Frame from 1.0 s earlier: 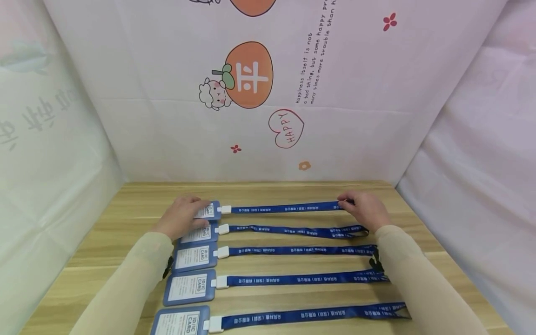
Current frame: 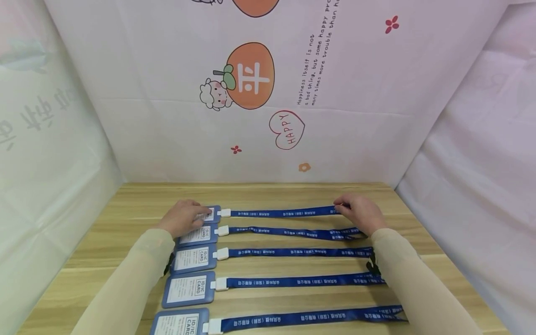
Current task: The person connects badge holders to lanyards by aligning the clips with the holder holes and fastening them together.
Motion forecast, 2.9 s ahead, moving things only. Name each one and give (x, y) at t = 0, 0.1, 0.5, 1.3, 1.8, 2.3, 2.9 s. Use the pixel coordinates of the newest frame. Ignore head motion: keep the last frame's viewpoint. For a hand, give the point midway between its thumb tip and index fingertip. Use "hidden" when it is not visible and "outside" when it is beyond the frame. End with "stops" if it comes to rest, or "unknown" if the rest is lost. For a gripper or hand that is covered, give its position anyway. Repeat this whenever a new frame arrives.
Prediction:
right hand: (340, 206) (340, 207) (340, 207) (349, 207) (359, 205) stops

